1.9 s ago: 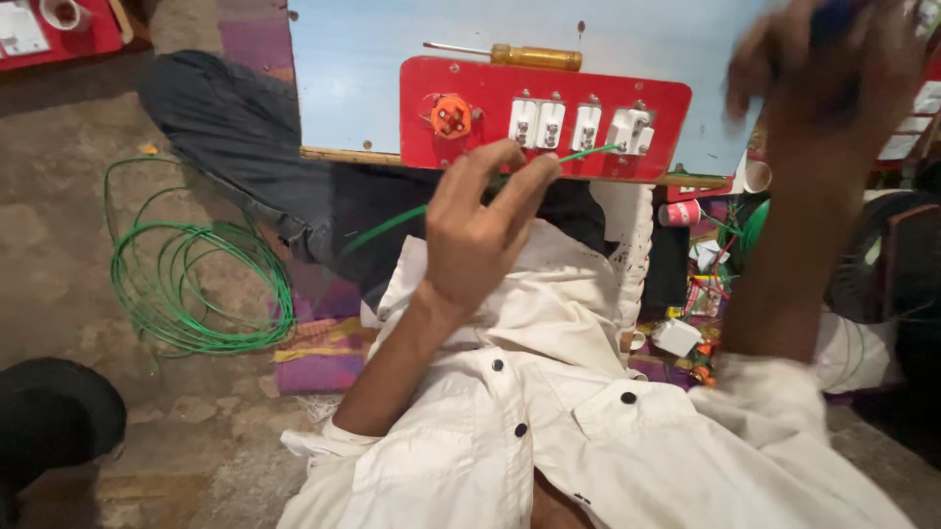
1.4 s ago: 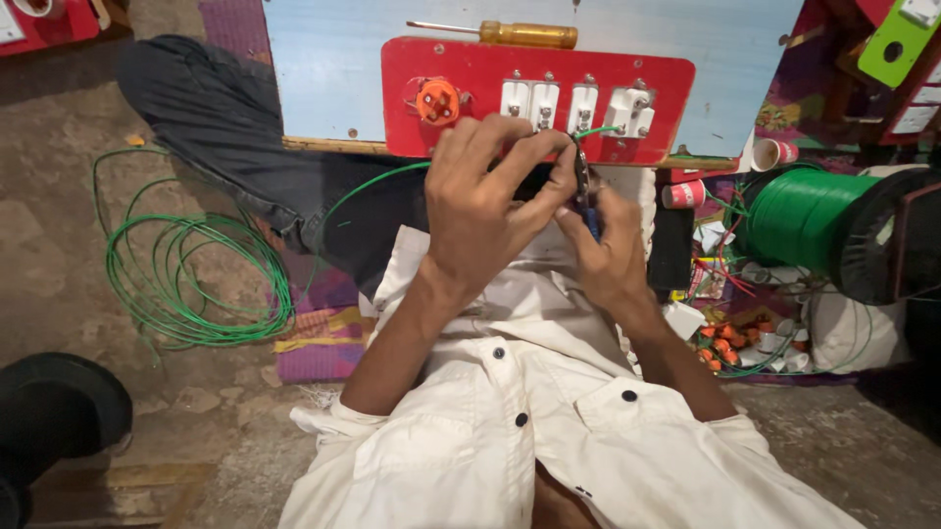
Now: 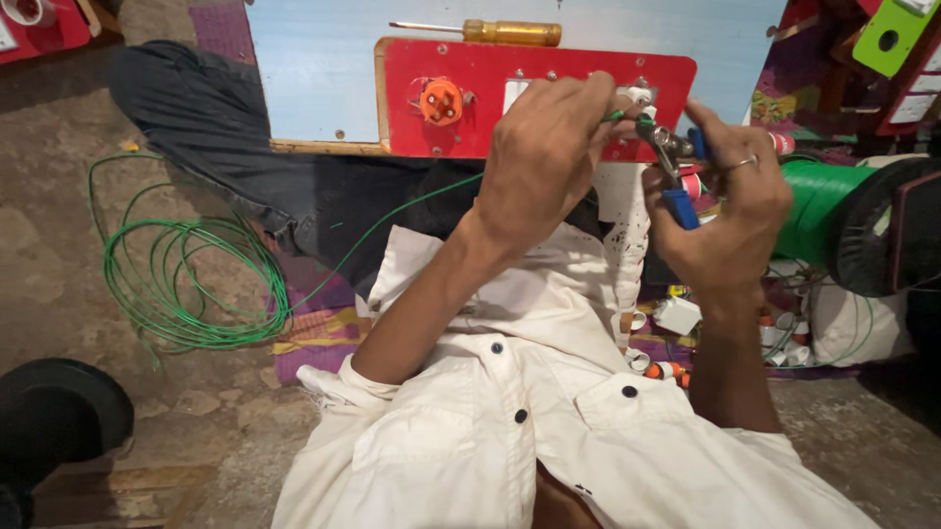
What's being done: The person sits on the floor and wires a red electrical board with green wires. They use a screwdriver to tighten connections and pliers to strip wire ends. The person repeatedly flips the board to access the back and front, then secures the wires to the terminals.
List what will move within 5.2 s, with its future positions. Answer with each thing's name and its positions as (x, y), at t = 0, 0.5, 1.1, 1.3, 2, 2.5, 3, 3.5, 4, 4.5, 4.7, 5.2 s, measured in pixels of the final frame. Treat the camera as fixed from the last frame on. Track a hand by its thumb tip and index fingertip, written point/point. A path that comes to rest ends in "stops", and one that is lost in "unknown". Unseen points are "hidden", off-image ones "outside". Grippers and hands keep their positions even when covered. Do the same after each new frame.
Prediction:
red electrical switch board: (535, 97) (529, 97) (518, 92) (518, 95) (529, 91) (527, 89) (520, 86) (516, 86) (515, 86) (508, 84) (510, 88) (510, 91)
yellow-handled screwdriver: (485, 31) (485, 31) (534, 31) (800, 33) (645, 161) (700, 85) (640, 136) (627, 143) (641, 146) (627, 149) (630, 148) (607, 152)
blue-handled wire stripping pliers: (673, 165) (759, 140) (694, 96) (671, 81) (588, 25) stops
long coiled green wire: (200, 276) (179, 284) (153, 276) (155, 277) (185, 264) (176, 264) (163, 264) (159, 266) (162, 264) (150, 262) (156, 265) (169, 261)
short green jumper wire: (623, 116) hidden hidden hidden hidden (593, 125) (599, 125) (586, 122) stops
left hand: (627, 124)/(612, 101) (670, 152)/(618, 111) (569, 123)/(552, 116) (573, 127)/(553, 115) (541, 138)/(561, 91) (557, 133)/(558, 98) (572, 130)/(559, 108) (569, 134)/(550, 112) (569, 135)/(561, 112) (559, 133)/(550, 113) (558, 137)/(555, 111) (560, 128)/(542, 108)
right hand: (655, 172)/(688, 119) (704, 162)/(712, 126) (582, 30)/(573, 8) (748, 25)/(745, 1) (588, 134)/(616, 142) (684, 122)/(703, 74) (650, 185)/(694, 144) (679, 162)/(689, 149) (660, 169)/(683, 151) (651, 167)/(666, 146) (663, 156)/(677, 130) (722, 209)/(660, 156)

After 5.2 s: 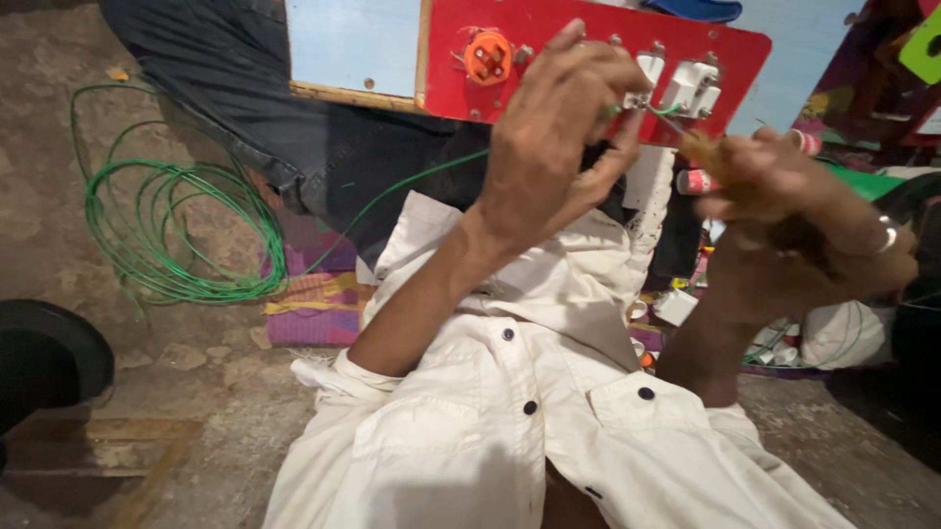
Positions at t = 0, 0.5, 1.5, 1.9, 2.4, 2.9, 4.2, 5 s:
yellow-handled screwdriver: (703, 150) (680, 142) (519, 172) (532, 186) (557, 160) (546, 190) (633, 180) (601, 156)
long coiled green wire: (188, 226) (178, 241) (131, 249) (135, 251) (133, 246) (135, 252) (146, 251) (128, 241)
left hand: (640, 115)/(629, 90) (587, 110)/(548, 99) (506, 155)/(526, 80) (527, 138)/(550, 70) (570, 111)/(547, 77) (561, 123)/(550, 93) (597, 125)/(593, 107) (583, 125)/(581, 99)
right hand: (840, 231)/(772, 163) (699, 173)/(783, 121) (647, 170)/(652, 164) (672, 156)/(665, 155) (683, 156)/(700, 143) (670, 155)/(708, 131) (727, 161)/(767, 138) (714, 156)/(723, 142)

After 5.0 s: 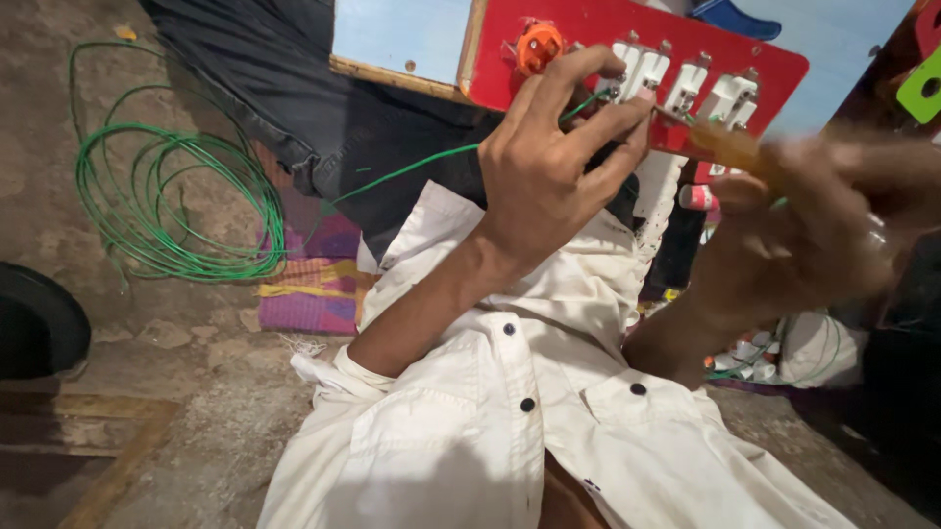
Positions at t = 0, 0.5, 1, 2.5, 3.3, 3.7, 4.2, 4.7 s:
red electrical switch board: (629, 73) (629, 73) (629, 73) (629, 73) (629, 73) (629, 73) (629, 73) (645, 86)
yellow-handled screwdriver: (718, 144) (735, 159) outside outside outside outside outside (646, 6)
blue-handled wire stripping pliers: (720, 15) (720, 15) (730, 6) (563, 193) (640, 173) (669, 182) (691, 179) hidden
long coiled green wire: (182, 198) (185, 202) (183, 210) (185, 213) (192, 219) (219, 212) (206, 214) (202, 222)
cut length of green wire: hidden hidden hidden (558, 98) (601, 136) (648, 140) (632, 134) (614, 127)
left hand: (638, 124)/(643, 98) (642, 122)/(638, 81) (628, 149)/(602, 76) (532, 159)/(491, 115) (595, 134)/(541, 140) (625, 144)/(596, 113) (660, 157)/(588, 134) (564, 115)/(506, 124)
right hand: (760, 165)/(774, 151) (776, 160)/(794, 146) outside (541, 195)/(564, 160) (614, 176)/(677, 123) (646, 181)/(677, 150) (650, 188)/(662, 168) (665, 25)/outside

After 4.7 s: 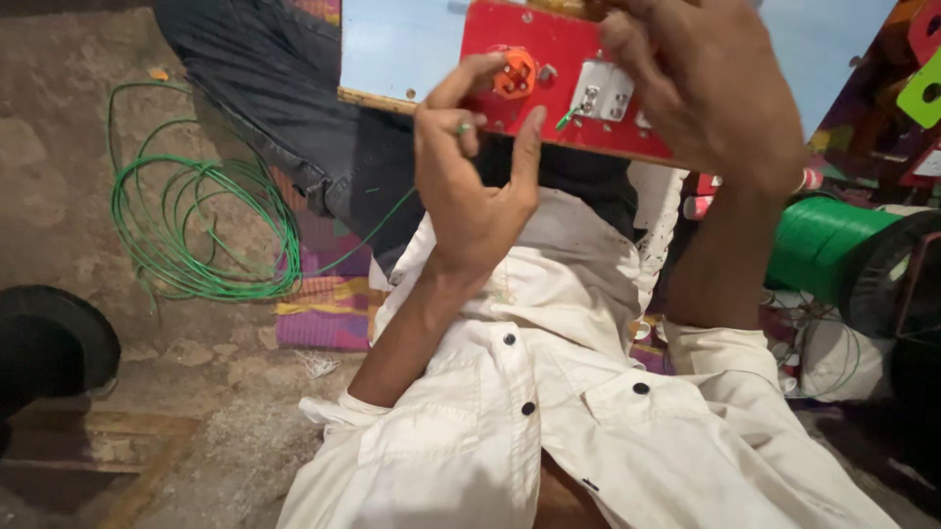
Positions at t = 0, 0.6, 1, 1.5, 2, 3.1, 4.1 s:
yellow-handled screwdriver: (595, 9) (626, 60) (543, 108) (526, 127) (772, 132) (577, 166) hidden
long coiled green wire: (207, 223) (186, 226) (182, 224) (172, 228) (172, 231) (203, 230) (271, 195)
left hand: (541, 117)/(485, 127) (549, 94)/(503, 119) (532, 90)/(503, 94) (533, 89)/(501, 92) (526, 91)/(504, 88) (511, 95)/(493, 91) (530, 94)/(497, 80)
right hand: (632, 29)/(640, 2) (739, 50)/(776, 36) (563, 131)/(579, 101) (542, 183)/(542, 149) (666, 131)/(715, 85) (535, 115)/(552, 103) (690, 243)/(686, 246)

